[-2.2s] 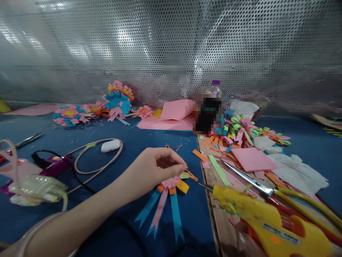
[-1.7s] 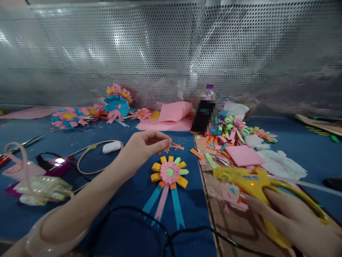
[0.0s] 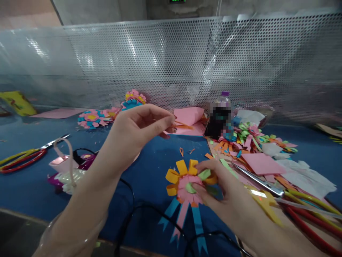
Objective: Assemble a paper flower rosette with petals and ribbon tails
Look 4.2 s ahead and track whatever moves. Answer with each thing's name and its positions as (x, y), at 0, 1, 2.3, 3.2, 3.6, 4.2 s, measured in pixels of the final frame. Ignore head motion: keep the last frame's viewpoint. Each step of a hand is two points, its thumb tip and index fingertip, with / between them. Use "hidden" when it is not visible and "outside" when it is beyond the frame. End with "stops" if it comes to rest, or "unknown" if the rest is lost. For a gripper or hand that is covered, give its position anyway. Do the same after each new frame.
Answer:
paper flower rosette with ribbon tails: (190, 188) (215, 183) (216, 180) (216, 180) stops
left hand: (175, 118)/(176, 119) (206, 211)/(215, 198) (201, 196)/(210, 194) (206, 196)/(210, 191) (199, 198)/(204, 189) (201, 199)/(206, 191)
right hand: (200, 181)/(196, 169) (224, 207)/(217, 197) (226, 203)/(217, 194) (220, 205)/(213, 196) (221, 202)/(213, 193) (220, 204)/(212, 195)

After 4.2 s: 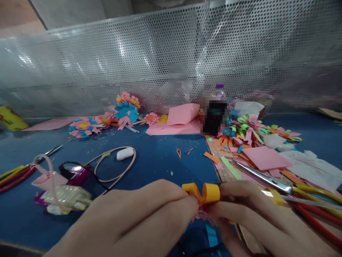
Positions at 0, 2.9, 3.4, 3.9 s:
paper flower rosette with ribbon tails: (202, 209) hidden (210, 210) (213, 207)

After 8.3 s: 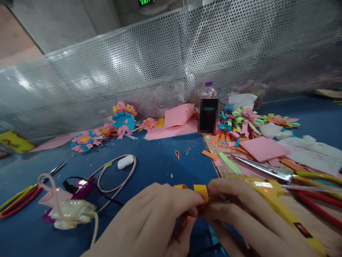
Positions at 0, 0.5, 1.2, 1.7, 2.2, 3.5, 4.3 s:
left hand: (179, 214)/(199, 208) (180, 211)/(199, 204) (183, 210)/(205, 199) (184, 213)/(203, 220) (190, 210)/(192, 217) (187, 211)/(189, 215) (197, 211)/(191, 180)
right hand: (219, 214)/(206, 213) (217, 215)/(205, 214) (219, 213)/(203, 210) (218, 211)/(206, 210) (219, 216)/(205, 216) (214, 215)/(202, 214) (202, 191)/(204, 192)

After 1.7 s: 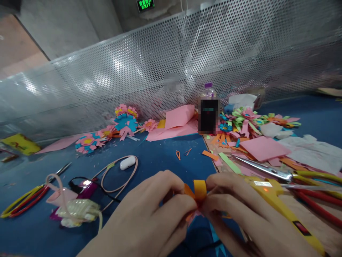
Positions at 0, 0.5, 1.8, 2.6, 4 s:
paper flower rosette with ribbon tails: (198, 203) (198, 206) (197, 207) (197, 205) (187, 159)
left hand: (183, 210)/(201, 216) (189, 207)/(191, 214) (186, 208)/(189, 212) (196, 208)/(191, 179) (183, 155)/(177, 144)
right hand: (216, 208)/(204, 207) (217, 213)/(204, 213) (213, 212)/(201, 211) (200, 190)/(203, 190) (294, 154)/(281, 154)

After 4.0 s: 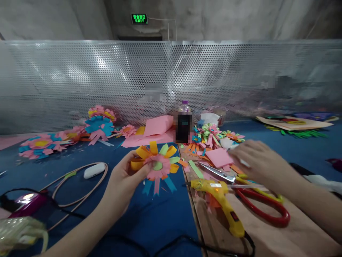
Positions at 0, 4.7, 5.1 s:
paper flower rosette with ribbon tails: (158, 166) (165, 187) (166, 189)
scissors with red and yellow handles: (232, 180) (242, 172) hidden
left hand: (154, 162)/(150, 152) (163, 185)/(161, 171) (166, 188)/(163, 176)
right hand: (234, 162)/(228, 162) (254, 170)/(249, 173) unknown

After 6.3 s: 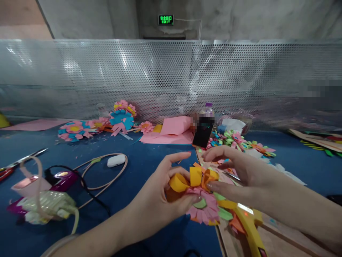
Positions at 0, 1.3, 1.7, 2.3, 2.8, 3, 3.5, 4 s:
small orange paper loop: (207, 178) (212, 181) (212, 181) (211, 181) (211, 182) (210, 182) (203, 176) (184, 154)
paper flower rosette with ribbon tails: (200, 201) (201, 207) (201, 206) (202, 206) (202, 205) (201, 206) (198, 201) (185, 176)
left hand: (202, 196)/(191, 158) (203, 202)/(193, 157) (203, 201)/(191, 156) (202, 200)/(191, 155) (203, 200)/(190, 155) (202, 200)/(190, 155) (201, 193)/(185, 153) (185, 165)/(173, 145)

